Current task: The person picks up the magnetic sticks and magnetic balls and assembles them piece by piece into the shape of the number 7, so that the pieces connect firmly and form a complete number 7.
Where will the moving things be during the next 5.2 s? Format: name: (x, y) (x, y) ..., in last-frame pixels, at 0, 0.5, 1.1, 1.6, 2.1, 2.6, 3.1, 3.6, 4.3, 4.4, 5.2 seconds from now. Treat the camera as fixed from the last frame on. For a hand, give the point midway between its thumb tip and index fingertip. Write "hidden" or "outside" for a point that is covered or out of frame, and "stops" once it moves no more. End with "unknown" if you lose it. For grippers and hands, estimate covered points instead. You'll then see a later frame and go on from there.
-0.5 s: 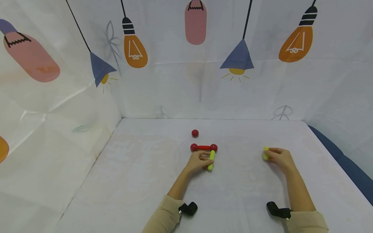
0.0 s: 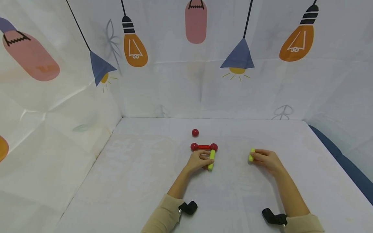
yellow-green magnetic stick: (252, 155) (234, 161) (221, 172) (212, 177) (209, 177) (209, 176) (213, 175) (229, 165) (236, 160) stops
right hand: (256, 154) (237, 160) (222, 171) (213, 176) (209, 176) (210, 174) (214, 173) (230, 165) (237, 162) (238, 162) (240, 156)

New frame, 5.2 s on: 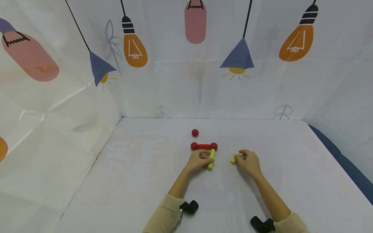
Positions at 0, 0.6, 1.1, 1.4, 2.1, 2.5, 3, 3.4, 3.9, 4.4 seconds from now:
yellow-green magnetic stick: (236, 159) (235, 159) (231, 161) (226, 164) (212, 178) (209, 177) stops
left hand: (214, 158) (214, 158) (214, 158) (214, 158) (213, 158) (213, 158) (214, 159) (213, 158) (195, 144) (188, 135)
right hand: (240, 156) (238, 159) (234, 161) (228, 164) (212, 177) (210, 176) (209, 176) stops

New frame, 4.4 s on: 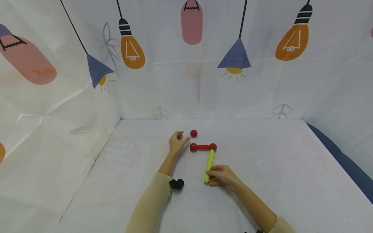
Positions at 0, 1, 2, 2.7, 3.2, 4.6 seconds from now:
yellow-green magnetic stick: (207, 175) (208, 176) (207, 176) (207, 172) (208, 164) (209, 161)
red magnetic ball: (194, 133) (195, 132) (185, 134) (194, 153) (200, 166) (206, 172)
red and yellow magnetic stick-and-ball assembly: (209, 150) (209, 150) (209, 150) (209, 146) (209, 142) (209, 139)
left hand: (186, 135) (196, 133) (186, 135) (194, 156) (202, 169) (209, 176)
right hand: (209, 173) (209, 174) (209, 173) (209, 169) (210, 163) (211, 159)

